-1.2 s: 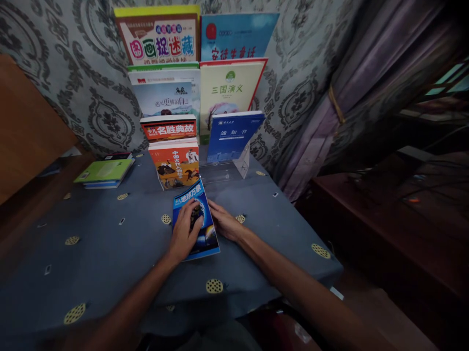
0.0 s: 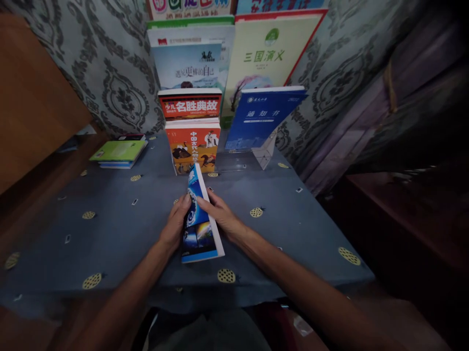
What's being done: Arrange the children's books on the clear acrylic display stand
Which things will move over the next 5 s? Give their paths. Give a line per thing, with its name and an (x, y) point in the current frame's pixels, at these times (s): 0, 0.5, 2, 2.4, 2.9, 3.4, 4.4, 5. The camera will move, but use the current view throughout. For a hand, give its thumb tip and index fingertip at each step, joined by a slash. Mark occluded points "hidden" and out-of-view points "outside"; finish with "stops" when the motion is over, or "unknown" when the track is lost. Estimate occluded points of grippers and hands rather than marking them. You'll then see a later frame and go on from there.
blue book with Earth cover: (199, 218) (195, 217) (212, 214) (216, 211) (274, 152) (286, 103) (278, 106) (274, 110)
left hand: (191, 193)/(198, 192) (186, 194)/(193, 192) (190, 204)/(190, 197) (196, 217)/(191, 215) (241, 152)/(238, 153) (249, 107)/(252, 104) (246, 113)/(248, 114) (246, 116)/(248, 100)
right hand: (195, 198)/(189, 189) (193, 193)/(185, 190) (236, 222)/(224, 188) (253, 211)/(241, 206) (304, 155)/(297, 152) (320, 101)/(312, 92) (309, 103)/(299, 95) (303, 106)/(296, 103)

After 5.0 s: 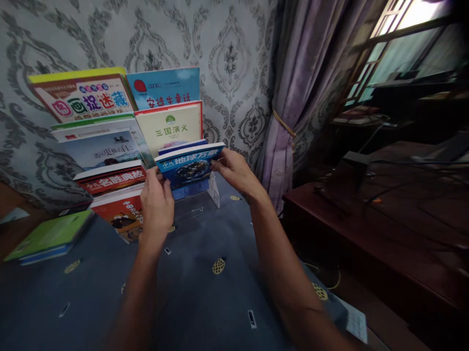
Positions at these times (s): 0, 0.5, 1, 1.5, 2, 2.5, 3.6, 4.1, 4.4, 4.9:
left hand: (165, 181)/(164, 167) (162, 178)/(157, 150) (163, 182)/(156, 153) (163, 183)/(150, 158) (174, 185)/(163, 174) (175, 189)/(166, 179) (180, 192)/(168, 179) (181, 191)/(167, 175) stops
right hand: (211, 162)/(207, 160) (212, 163)/(209, 161) (211, 165)/(206, 162) (209, 167)/(203, 164) (206, 167)/(204, 159) (203, 171)/(202, 166) (206, 172)/(201, 169) stops

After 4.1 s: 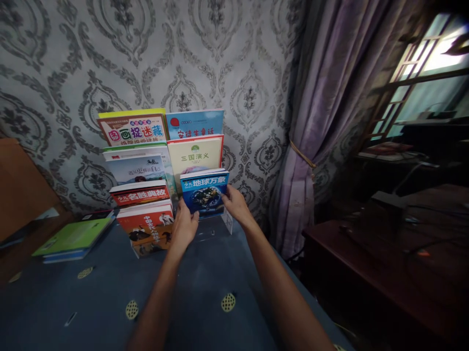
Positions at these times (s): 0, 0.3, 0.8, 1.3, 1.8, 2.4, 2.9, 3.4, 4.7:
green book with girl on cover: (74, 236) (74, 236) (74, 236) (74, 236) (74, 236) (74, 236) (74, 236) (74, 236) (74, 249)
left hand: (196, 212)/(184, 194) (197, 212)/(184, 194) (195, 212)/(182, 195) (196, 212)/(183, 195) (197, 210)/(181, 195) (196, 277)/(204, 253) (183, 284)/(193, 276) (100, 262)/(107, 254) (90, 260)/(87, 252)
right hand: (222, 195)/(216, 190) (224, 195)/(217, 193) (221, 195)/(214, 192) (222, 195)/(216, 193) (223, 195)/(215, 186) (234, 193)/(227, 194) (192, 270)/(185, 275) (190, 280)/(183, 285) (189, 282)/(181, 287)

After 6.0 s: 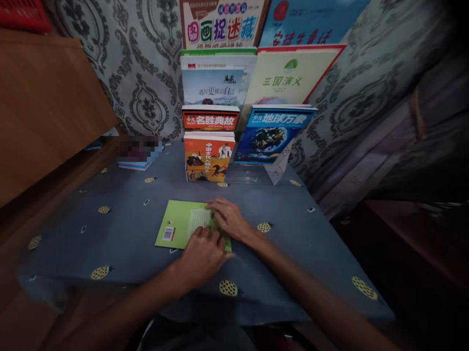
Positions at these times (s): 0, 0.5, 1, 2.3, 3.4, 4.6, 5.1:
left hand: (231, 254)/(222, 241) (178, 207)/(183, 199) (175, 204)/(178, 197) (207, 223)/(216, 216) (182, 208)/(190, 201) (206, 216)/(218, 211) (197, 212)/(210, 207)
right hand: (215, 211)/(204, 211) (203, 218)/(198, 204) (214, 223)/(220, 206) (222, 221)/(220, 207) (211, 217)/(208, 204) (220, 213)/(215, 204) (219, 213)/(213, 206)

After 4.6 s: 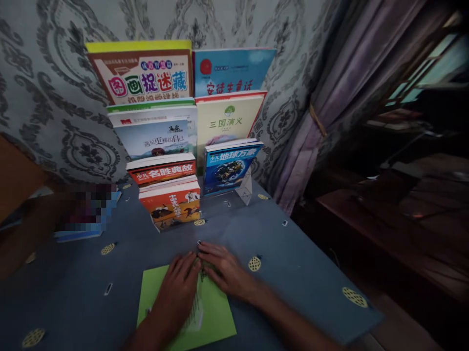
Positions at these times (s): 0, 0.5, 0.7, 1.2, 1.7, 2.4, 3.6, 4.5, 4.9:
green book with girl on cover: (185, 304) (182, 301) (179, 307) (179, 300) (172, 303) (173, 297) (192, 285) (205, 284) (205, 285)
left hand: (189, 277)/(201, 263) (178, 276)/(192, 260) (212, 312)/(208, 279) (224, 334)/(216, 296) (197, 294)/(198, 296) (132, 273)/(148, 273) (158, 252)/(162, 254) (173, 272)/(176, 252) (170, 274)/(175, 254)
right hand: (204, 268)/(195, 255) (203, 267)/(194, 259) (204, 265)/(196, 259) (203, 266)/(192, 255) (207, 273)/(194, 266) (202, 302)/(206, 289) (213, 291)/(205, 290) (175, 284)/(178, 250) (204, 265)/(203, 240)

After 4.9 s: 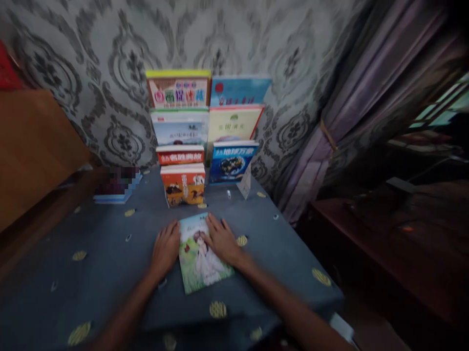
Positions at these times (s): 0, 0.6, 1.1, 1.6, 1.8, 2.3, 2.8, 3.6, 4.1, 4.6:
left hand: (176, 237)/(182, 225) (178, 237)/(181, 225) (204, 283)/(201, 255) (197, 265)/(198, 249) (194, 265)/(197, 248) (189, 254)/(183, 235) (186, 244)/(180, 229) (181, 229)/(182, 227) (178, 224)/(181, 223) (181, 227)/(180, 225)
right hand: (203, 235)/(205, 219) (208, 269)/(213, 238) (208, 271)/(212, 242) (215, 274)/(208, 248) (204, 273)/(196, 247) (193, 239)/(194, 219) (199, 235)/(201, 219) (202, 231)/(209, 213) (211, 220)/(205, 220) (216, 204)/(216, 201)

